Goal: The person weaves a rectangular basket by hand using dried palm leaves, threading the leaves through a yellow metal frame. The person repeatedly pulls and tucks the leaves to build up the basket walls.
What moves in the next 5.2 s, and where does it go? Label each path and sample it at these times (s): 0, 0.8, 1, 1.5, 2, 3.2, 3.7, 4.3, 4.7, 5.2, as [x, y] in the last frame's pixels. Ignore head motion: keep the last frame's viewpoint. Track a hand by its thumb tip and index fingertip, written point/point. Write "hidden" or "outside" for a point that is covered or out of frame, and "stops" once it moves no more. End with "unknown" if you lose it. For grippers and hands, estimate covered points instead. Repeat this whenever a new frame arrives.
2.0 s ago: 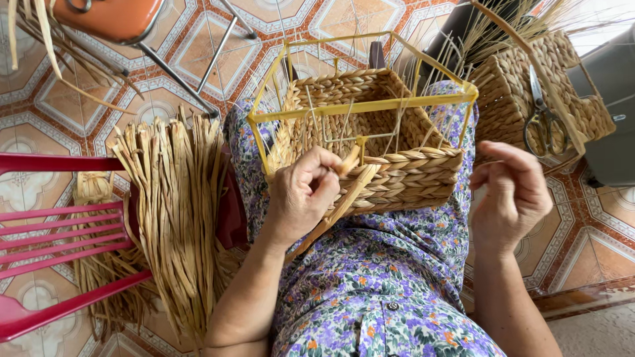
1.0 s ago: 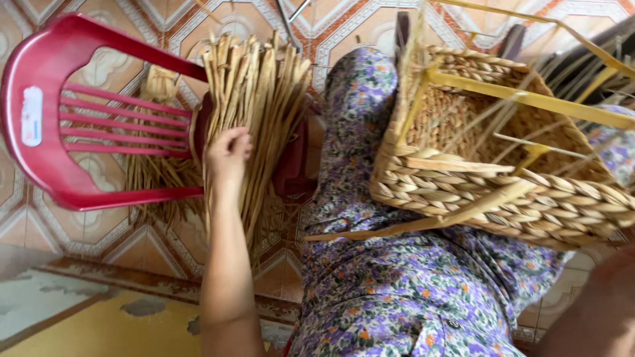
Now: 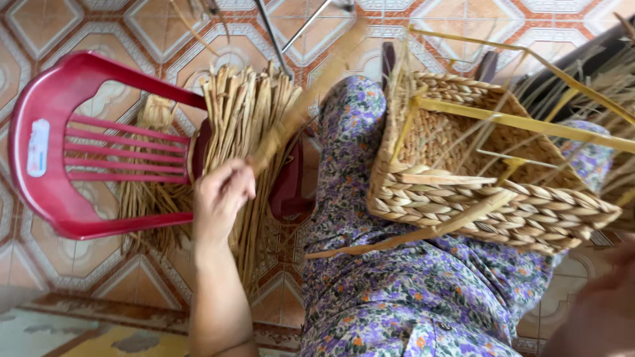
dried palm leaf strip: [412, 237] [471, 199] [440, 216] [445, 214] [453, 204] [412, 176] [423, 207] [411, 188] [403, 176] [352, 150]
dried palm leaf strip: [298, 114] [367, 174] [365, 183] [362, 185] [362, 183] [347, 128] [618, 274] [378, 152] [337, 158] [348, 153]
left hand: [253, 170]/[260, 170] [478, 245]/[502, 209] [482, 213]/[496, 187] [488, 182]/[488, 171] [485, 175]/[479, 171] [478, 214]/[475, 188] [486, 179]/[485, 172] [439, 208]/[472, 173] [435, 183]/[440, 165] [459, 172]/[459, 155]
right hand: [600, 247]/[612, 215] [493, 245]/[506, 236] [528, 204]/[544, 195] [506, 178]/[518, 172] [509, 177]/[520, 176] [484, 176]/[493, 165] [479, 187]/[499, 171] [491, 171]/[498, 164] [459, 192]/[470, 170] [477, 179]/[490, 169]

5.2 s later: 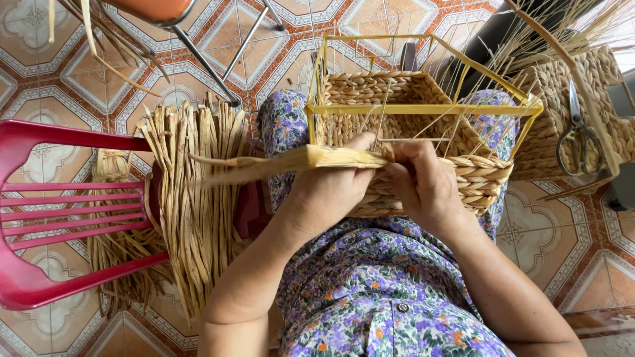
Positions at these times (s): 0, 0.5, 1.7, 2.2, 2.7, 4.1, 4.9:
dried palm leaf strip: [288, 162] [348, 195] [301, 208] [282, 195] [261, 181] [231, 188] [210, 194]
dried palm leaf strip: [268, 169] [264, 242] [244, 182] [472, 94] [309, 220] [258, 250] [191, 200]
left hand: [374, 162]/[370, 146] [370, 208]/[349, 164] [247, 160]/[285, 175] [363, 172]/[365, 169] [285, 175]/[284, 169] [314, 192]/[323, 171] [307, 199]/[317, 168]
right hand: [393, 164]/[399, 152] [374, 173]/[366, 161] [360, 172]/[360, 158] [375, 160]/[376, 152] [359, 156]/[364, 159] [338, 159]/[339, 153] [354, 155]/[360, 153]

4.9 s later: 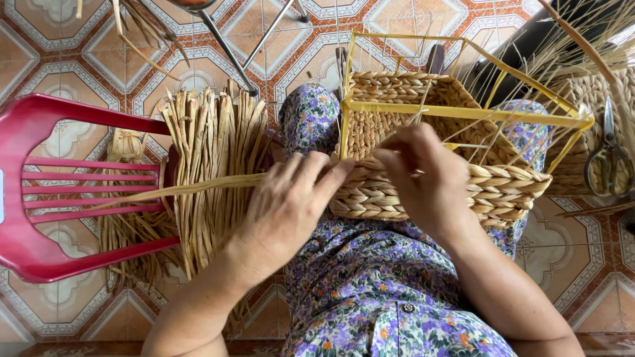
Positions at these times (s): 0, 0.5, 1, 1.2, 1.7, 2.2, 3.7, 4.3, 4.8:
woven basket with yellow metal frame: [444, 137] [445, 133] [455, 143] [450, 142] [447, 137] [463, 138] [397, 135] [388, 128] [387, 123]
dried palm leaf strip: [233, 179] [219, 182] [378, 94] [361, 113] [259, 161] [328, 137] [427, 179] [416, 177] [408, 175]
dried palm leaf strip: [213, 183] [260, 117] [313, 194] [328, 192] [329, 184] hidden [403, 203] [456, 151] [453, 175]
left hand: [330, 191]/[343, 160] [325, 162]/[320, 151] [343, 141]/[362, 129] [323, 139]/[334, 140] [321, 197]/[314, 189] [344, 148]/[342, 146] [290, 138]/[280, 123] [459, 139]/[467, 138] [492, 133]/[498, 125]
right hand: [383, 150]/[390, 148] [353, 154]/[353, 141] [360, 160]/[357, 147] [359, 157]/[358, 145] [362, 159]/[363, 146] [354, 155]/[367, 140] [529, 142]/[533, 122] [516, 129]/[522, 120] [516, 133]/[524, 119]

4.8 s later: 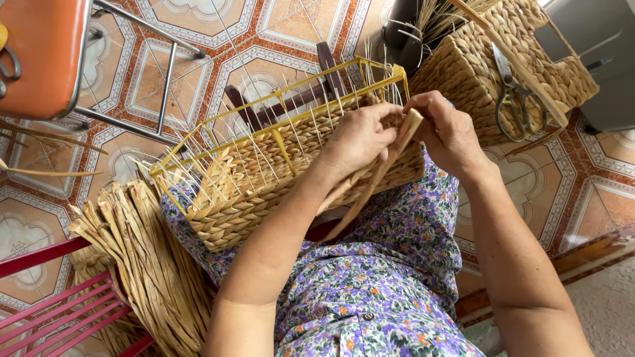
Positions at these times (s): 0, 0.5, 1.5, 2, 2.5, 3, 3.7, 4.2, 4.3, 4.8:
dried palm leaf strip: [342, 188] [358, 221] [346, 105] [348, 126] [320, 160] hidden hidden hidden hidden hidden
dried palm leaf strip: [377, 178] [270, 119] hidden hidden hidden [268, 76] [271, 180] [252, 225] [249, 201] [244, 225]
left hand: [392, 130]/[396, 118] [394, 148]/[387, 110] [371, 147]/[359, 130] [387, 146]/[385, 137] [349, 167]/[359, 140] [366, 143]/[355, 142] [340, 161]/[330, 149] [339, 156]/[345, 144] [340, 153]/[339, 143] [370, 141]/[367, 134]
right hand: [413, 122]/[413, 108] [394, 122]/[391, 114] [386, 130]/[389, 124] [387, 131]/[386, 127] [389, 117]/[390, 113] [373, 132]/[377, 122] [375, 132]/[374, 128] [372, 132]/[370, 120] [362, 144]/[360, 129] [369, 128]/[367, 123]

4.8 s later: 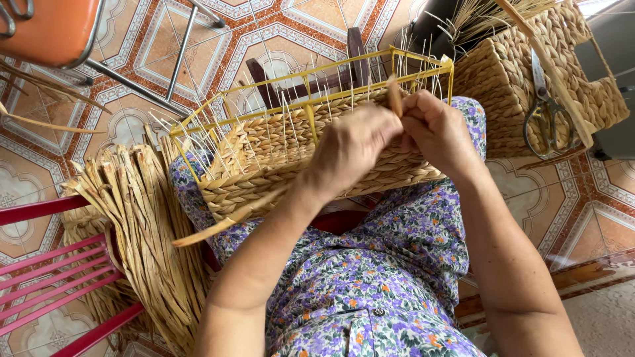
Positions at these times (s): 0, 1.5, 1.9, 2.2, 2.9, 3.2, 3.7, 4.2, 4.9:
dried palm leaf strip: [258, 206] [272, 87] [371, 78] [265, 173] [245, 184] [219, 240] [260, 238] [328, 198] [328, 198]
left hand: [400, 134]/[397, 126] [367, 144]/[353, 134] [375, 131]/[372, 129] [339, 149]/[333, 141] [332, 146]/[326, 143] [351, 133]/[352, 121] [343, 154]/[333, 150] [282, 172]/[283, 168] [175, 218]/[171, 219]
right hand: [397, 120]/[396, 115] [371, 129]/[373, 120] [379, 125]/[376, 118] [370, 138]/[367, 131] [355, 142]/[355, 131] [366, 129]/[365, 122] [355, 142]/[351, 137] [422, 113]/[420, 99] unknown

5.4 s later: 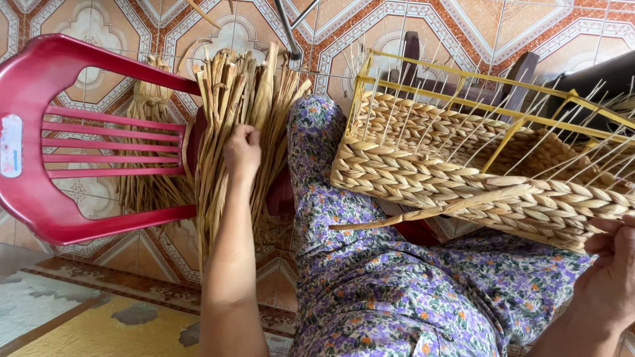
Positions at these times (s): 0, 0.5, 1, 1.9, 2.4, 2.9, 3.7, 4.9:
woven basket with yellow metal frame: [491, 159] [517, 155] [517, 155] [509, 151] [510, 148] [505, 146] [502, 154] [510, 152]
dried palm leaf strip: [437, 210] [437, 210] [488, 187] hidden hidden hidden hidden hidden
dried palm leaf strip: [260, 109] [423, 193] [380, 170] [382, 179] [377, 178] [369, 176] [586, 115] [366, 146]
left hand: [255, 134]/[255, 133] [350, 186]/[353, 170] [497, 233]/[511, 200] [525, 186]/[531, 170] [524, 187]/[521, 173] [475, 193]/[514, 168] [523, 169]/[514, 162] [473, 165]/[481, 152]
right hand: [629, 243]/[613, 233] [558, 251]/[573, 227] [518, 221]/[516, 216] [527, 205]/[542, 204] [524, 209]/[540, 206] [539, 159]/[547, 157] [528, 165]/[535, 161] [500, 175]/[508, 158]

